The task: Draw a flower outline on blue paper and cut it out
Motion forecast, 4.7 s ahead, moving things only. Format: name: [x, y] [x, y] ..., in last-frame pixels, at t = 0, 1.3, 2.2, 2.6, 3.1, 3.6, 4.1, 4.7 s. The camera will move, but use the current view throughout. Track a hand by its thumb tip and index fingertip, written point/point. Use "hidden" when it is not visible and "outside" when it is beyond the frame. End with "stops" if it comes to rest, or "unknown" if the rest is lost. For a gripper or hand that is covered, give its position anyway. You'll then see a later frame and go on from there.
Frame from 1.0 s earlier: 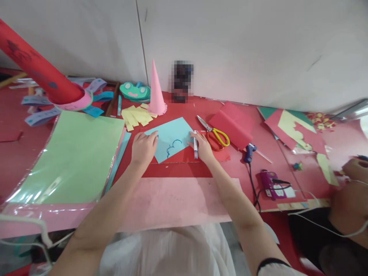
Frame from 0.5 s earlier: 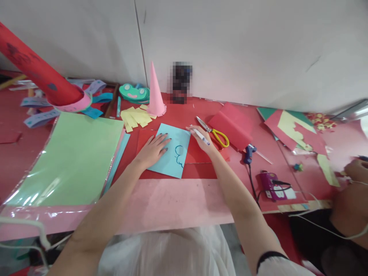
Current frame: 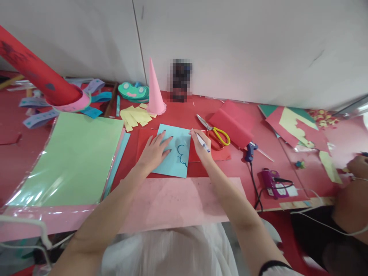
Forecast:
right hand: [193, 132]/[189, 133] [188, 134]/[193, 143] [186, 138]/[192, 145] stops

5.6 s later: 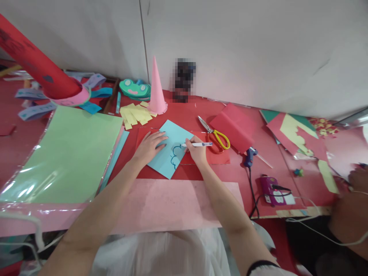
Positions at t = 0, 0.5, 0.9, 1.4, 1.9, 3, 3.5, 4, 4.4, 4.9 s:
light blue paper with flower outline: [169, 149] [169, 149] [169, 149] [169, 149] [169, 149] [169, 149] [169, 149] [169, 149] [169, 149] [171, 157]
white marker pen: [197, 144] [197, 144] [199, 145] [199, 145] [200, 145] [199, 145] [200, 145] [204, 146] [201, 147] [194, 147]
right hand: [186, 139]/[190, 147] [187, 138]/[191, 146] [188, 138]/[192, 146] [188, 138]/[192, 146] [189, 138]/[193, 146] [189, 138]/[193, 147] [191, 138]/[195, 147] [195, 136]/[198, 145] [194, 138]/[192, 137] [187, 143]/[184, 139]

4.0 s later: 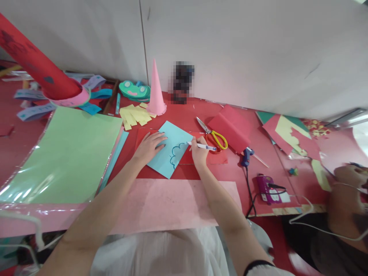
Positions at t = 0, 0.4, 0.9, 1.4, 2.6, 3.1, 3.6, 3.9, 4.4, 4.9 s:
light blue paper with flower outline: [168, 150] [168, 150] [170, 157] [169, 158] [175, 159] [180, 157] [182, 157] [183, 157] [183, 157] [180, 158]
white marker pen: [202, 146] [200, 147] [192, 147] [208, 142] [198, 144] [204, 142] [216, 141] [224, 140] [188, 132] [190, 132]
left hand: [164, 143]/[168, 139] [163, 144]/[168, 138] [163, 141]/[168, 135] [163, 143]/[165, 135] [167, 146]/[164, 134] [173, 151]/[170, 141] [168, 148]/[171, 139] [169, 150]/[169, 139] [169, 151]/[165, 141] [163, 149]/[166, 141]
right hand: [194, 136]/[196, 145] [192, 138]/[190, 137] [185, 144]/[183, 140] [203, 132]/[197, 133] [189, 135]/[191, 141] [195, 133]/[195, 138] [212, 130]/[210, 134] [219, 129]/[216, 134] [179, 126]/[183, 136] [178, 126]/[184, 135]

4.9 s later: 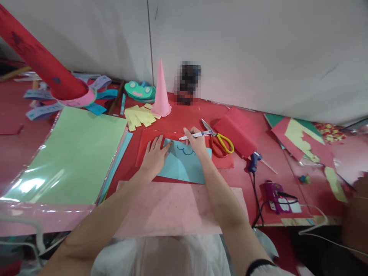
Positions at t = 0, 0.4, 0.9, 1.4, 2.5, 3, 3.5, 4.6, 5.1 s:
light blue paper with flower outline: [184, 161] [179, 157] [168, 166] stops
white marker pen: [195, 135] [204, 134] [206, 137] [196, 142] stops
left hand: [167, 151]/[170, 143] [161, 140]/[163, 134] [168, 146]/[172, 141] stops
right hand: [183, 128]/[189, 137] [191, 128]/[193, 133] [195, 130]/[193, 139] [187, 134]/[192, 143] [185, 135]/[190, 143] stops

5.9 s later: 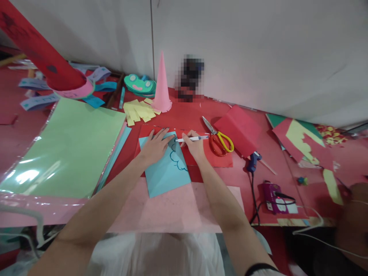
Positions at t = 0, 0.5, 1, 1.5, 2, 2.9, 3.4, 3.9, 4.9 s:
light blue paper with flower outline: [164, 163] [164, 163] [164, 163] [164, 163] [164, 163] [164, 161] [165, 161] [165, 160] [181, 117]
white marker pen: [193, 139] [193, 138] [193, 138] [193, 138] [193, 139] [199, 137] [193, 143] [195, 142] [207, 140]
right hand: [183, 133]/[187, 141] [183, 134]/[188, 141] [183, 135]/[188, 141] [183, 135]/[188, 141] [183, 136]/[188, 142] [192, 128]/[189, 131] [185, 135]/[184, 139] [182, 140]/[186, 140] [196, 131]/[203, 133]

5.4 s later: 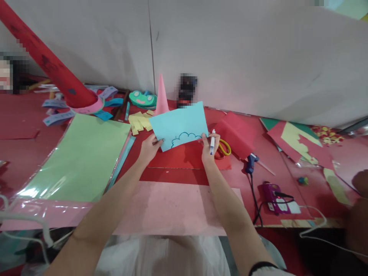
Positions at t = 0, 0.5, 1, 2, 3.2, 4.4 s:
light blue paper with flower outline: [180, 126] [173, 126] [176, 127] [173, 133] [177, 126] [175, 124]
white marker pen: [213, 142] [207, 142] [206, 143] [207, 141] [205, 142] [201, 141]
left hand: [163, 140]/[161, 139] [152, 133]/[152, 136] [158, 134]/[151, 128] [157, 134]/[158, 135] [160, 136]/[157, 137] [160, 138]/[155, 132]
right hand: [203, 134]/[210, 137] [197, 136]/[203, 139] [198, 136]/[203, 139] [201, 133]/[203, 136] [199, 135]/[203, 138] [192, 139]/[198, 135]

